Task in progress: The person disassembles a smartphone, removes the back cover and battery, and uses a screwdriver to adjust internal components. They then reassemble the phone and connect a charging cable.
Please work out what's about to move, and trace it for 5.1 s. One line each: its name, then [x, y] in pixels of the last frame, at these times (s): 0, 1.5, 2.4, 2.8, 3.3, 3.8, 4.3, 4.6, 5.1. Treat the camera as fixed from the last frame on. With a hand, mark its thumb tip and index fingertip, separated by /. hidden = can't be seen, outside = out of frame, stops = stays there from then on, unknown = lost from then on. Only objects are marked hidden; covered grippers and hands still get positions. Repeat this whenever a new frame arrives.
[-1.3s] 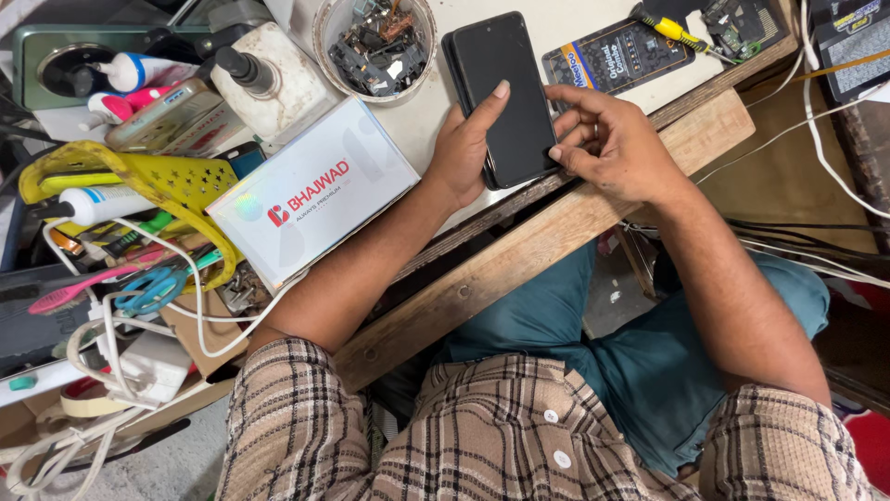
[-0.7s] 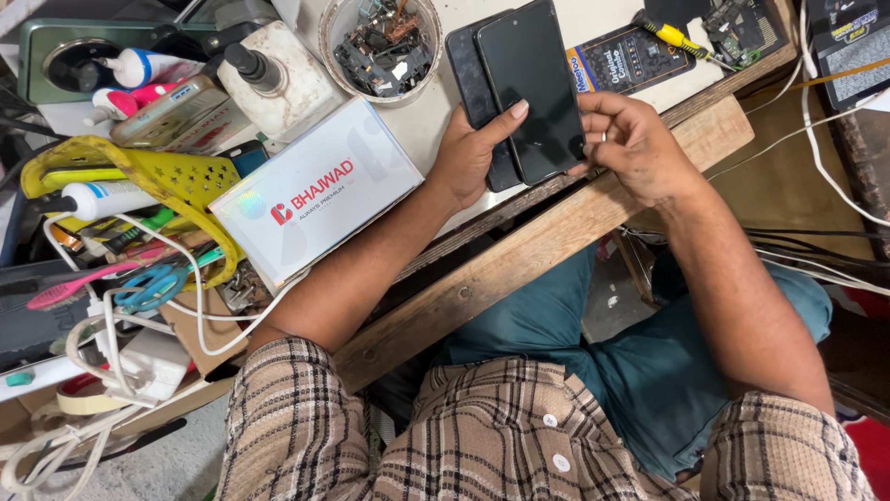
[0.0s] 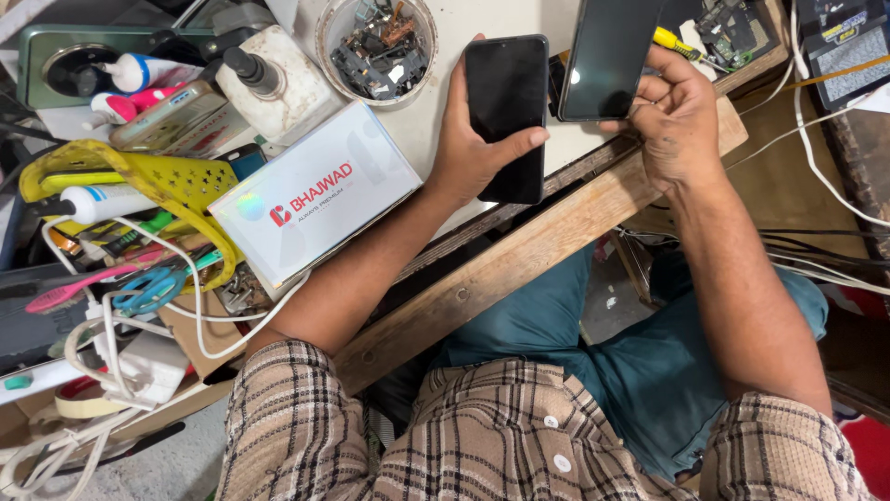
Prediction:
dark phone with exposed battery: [508, 120] [510, 124] [504, 117] [509, 126] [510, 143] [511, 140] [516, 126] [504, 110] [519, 111]
lavender smartphone: [609, 49] [590, 62] [555, 83] [559, 93] [546, 122] [557, 155] [597, 73] [633, 63] [621, 70]
glossy black back cover: hidden hidden hidden [567, 90] [502, 54] [497, 54] [610, 68] [646, 61] [634, 68]
left hand: [541, 138]/[481, 43] [532, 142]/[537, 94] [517, 104]/[514, 86] [524, 111]/[525, 90] [541, 160]/[539, 108] [546, 148]/[536, 113] [524, 127]/[507, 79] [500, 126]/[448, 45] [521, 127]/[478, 47]
right hand: [623, 102]/[629, 45] [613, 116]/[613, 56] [603, 156]/[592, 97] [571, 143]/[573, 98] [519, 166]/[539, 139] [569, 184]/[536, 139] [631, 129]/[618, 45] [665, 113]/[654, 29] [656, 115]/[641, 39]

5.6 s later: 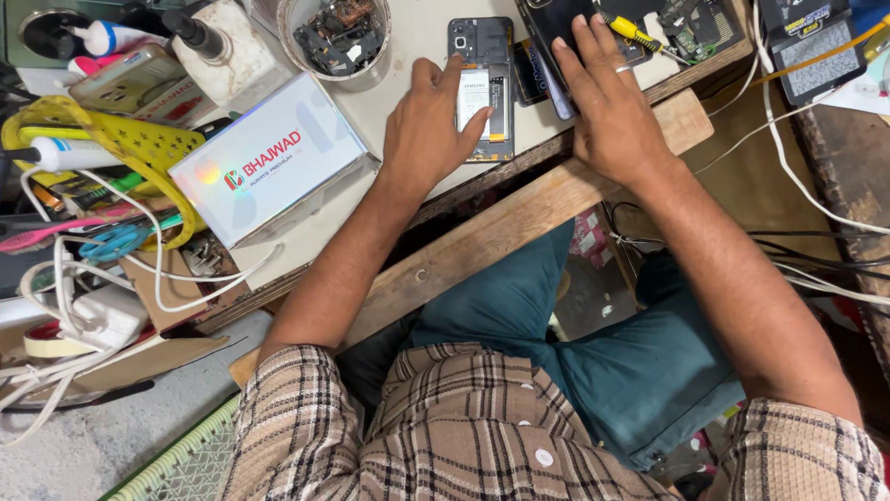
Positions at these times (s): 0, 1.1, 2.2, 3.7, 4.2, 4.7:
dark phone with exposed battery: [481, 89] [484, 142] [484, 142] [478, 92] [497, 59] [545, 37]
lavender smartphone: [553, 67] [500, 83] [526, 86] [584, 205] [581, 213] [567, 138]
lavender back cover: hidden [519, 125] [526, 86] [584, 205] [581, 213] [567, 138]
glossy black back cover: [567, 39] [489, 35] outside stops
left hand: [486, 112]/[455, 50] [509, 105]/[519, 64] [483, 47]/[562, 62] [543, 197]/[591, 249] [541, 217]/[585, 260] [525, 142]/[590, 167]
right hand: [595, 113]/[560, 43] [553, 93]/[522, 61] [635, 5]/outside [450, 179]/[461, 72] [496, 126]/[510, 19] [540, 118]/[552, 30]

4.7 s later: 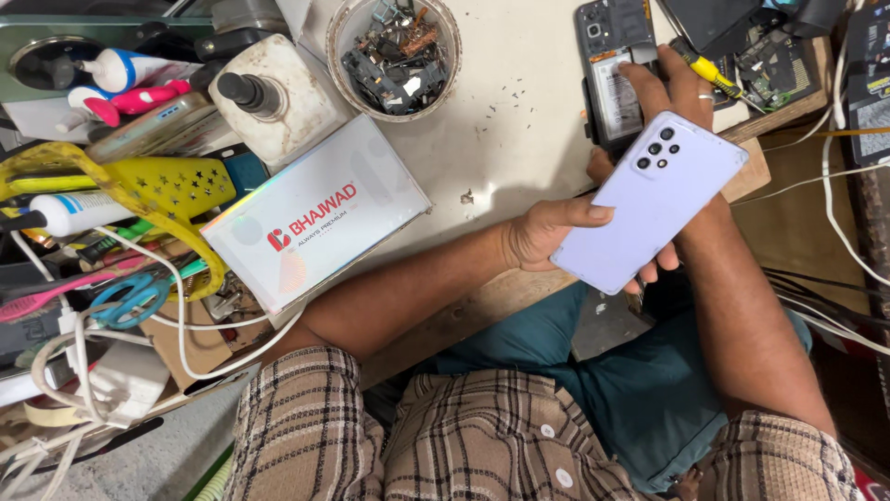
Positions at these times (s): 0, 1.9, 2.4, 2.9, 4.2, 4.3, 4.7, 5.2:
dark phone with exposed battery: [617, 75] [596, 67] stops
lavender smartphone: [648, 203] [622, 163] [600, 159] [630, 183] [637, 218] stops
lavender back cover: [648, 203] [622, 163] [600, 159] [630, 183] [637, 218] stops
glossy black back cover: [709, 19] [709, 19] [709, 19] [709, 19] [709, 19] outside stops
left hand: [605, 207]/[665, 232] [573, 130]/[649, 155] [568, 129]/[640, 157] [602, 152]/[658, 184] [645, 246]/[646, 239] stops
right hand: [600, 159]/[631, 72] [658, 24]/outside unknown

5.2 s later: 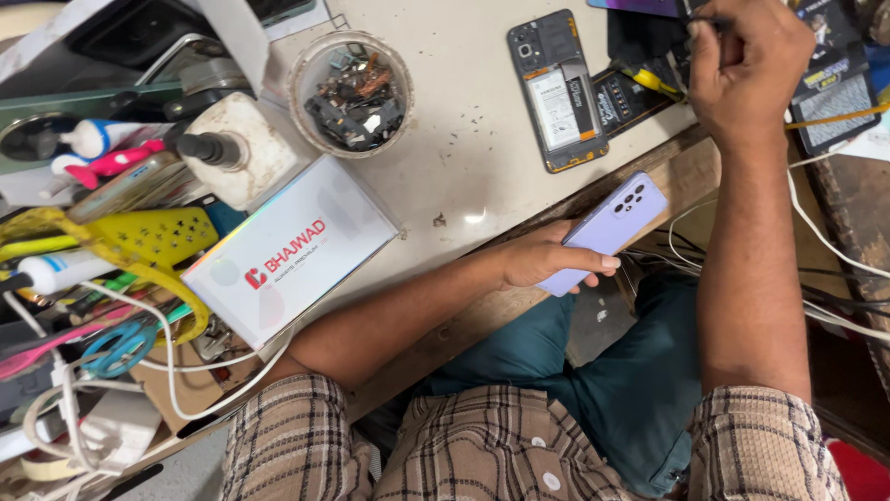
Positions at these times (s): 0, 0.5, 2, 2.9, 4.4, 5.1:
lavender smartphone: [602, 234] [606, 213] [506, 130] [508, 133] [605, 236] [580, 202]
lavender back cover: [602, 234] [606, 213] [506, 130] [580, 103] [693, 47] [675, 42]
glossy black back cover: [638, 19] [641, 15] [643, 40] [643, 40] [643, 40] hidden
left hand: [609, 265]/[616, 255] [601, 246]/[627, 232] [466, 142]/[521, 104] [467, 134]/[524, 112] [593, 266]/[628, 237] [587, 234]/[615, 192]
right hand: [705, 32]/[711, 28] [656, 56]/[656, 18] [523, 226]/[554, 153] [591, 169]/[592, 150] [679, 103]/[686, 77] [675, 88]/[693, 73]

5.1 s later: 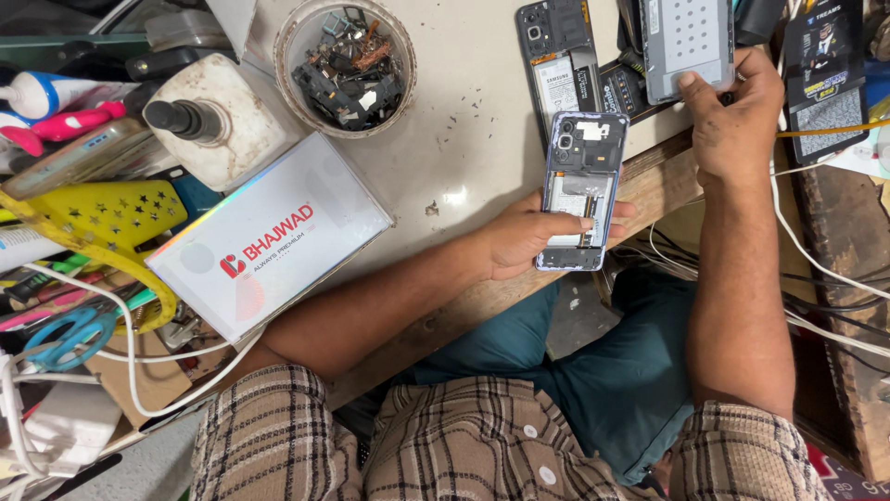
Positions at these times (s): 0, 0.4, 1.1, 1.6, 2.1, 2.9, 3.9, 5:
lavender smartphone: [581, 192] [581, 189] [577, 188] [575, 190] [567, 164] [501, 119] [528, 128] [527, 133]
lavender back cover: [688, 31] [682, 33] [676, 32] [673, 31] [668, 44] [676, 53] [674, 50] [536, 133]
left hand: [587, 225]/[617, 184] [584, 225]/[616, 178] [582, 223]/[613, 175] [567, 173]/[615, 174] [509, 131]/[601, 137] [459, 118]/[533, 97] [542, 145]/[570, 123] [538, 135]/[573, 119]
right hand: [683, 80]/[704, 66] [688, 78]/[705, 74] [684, 81]/[703, 54] [696, 80]/[714, 47] [697, 81]/[720, 48] [678, 97]/[694, 72] [687, 96]/[705, 104] [524, 232]/[542, 165]

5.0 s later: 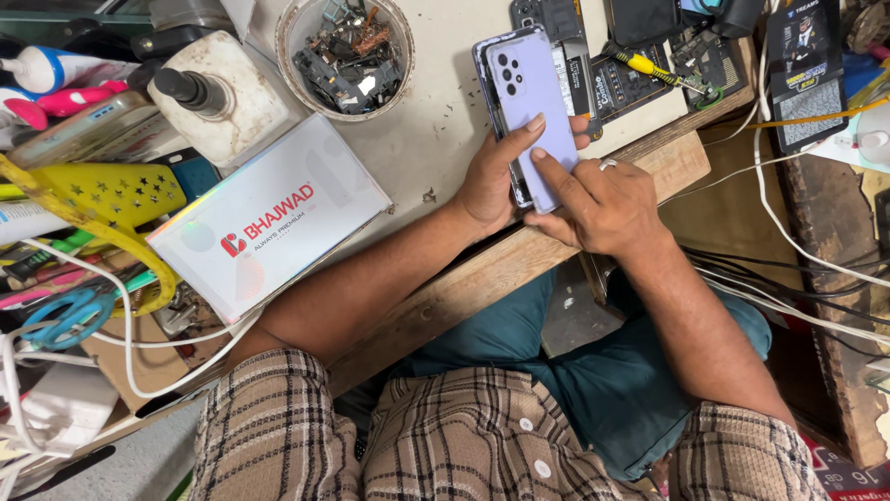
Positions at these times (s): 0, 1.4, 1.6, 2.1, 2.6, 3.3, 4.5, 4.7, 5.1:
lavender smartphone: [526, 122] [572, 145] [571, 144] [572, 151] [566, 141] [573, 144] [555, 132] [555, 132] [538, 127]
lavender back cover: [534, 121] [574, 148] [572, 147] [572, 152] [566, 141] [573, 144] [555, 132] [555, 132] hidden
glossy black back cover: [642, 17] [642, 17] [642, 17] [642, 17] [642, 17] [642, 17] [597, 92] [634, 72] [557, 123]
left hand: [537, 122]/[569, 109] [561, 172]/[598, 148] [564, 168]/[599, 150] [571, 144]/[603, 155] [565, 174]/[586, 145] [569, 150]/[602, 138] [532, 114]/[581, 120] [551, 120]/[592, 128] [537, 115]/[584, 130]
right hand: [524, 220]/[541, 152] [594, 109]/[617, 63] [594, 106]/[615, 65] [606, 90]/[613, 75] [543, 241]/[575, 110] [656, 28]/[689, 20] [604, 161]/[633, 163] [612, 162]/[643, 167] [536, 207]/[551, 199]

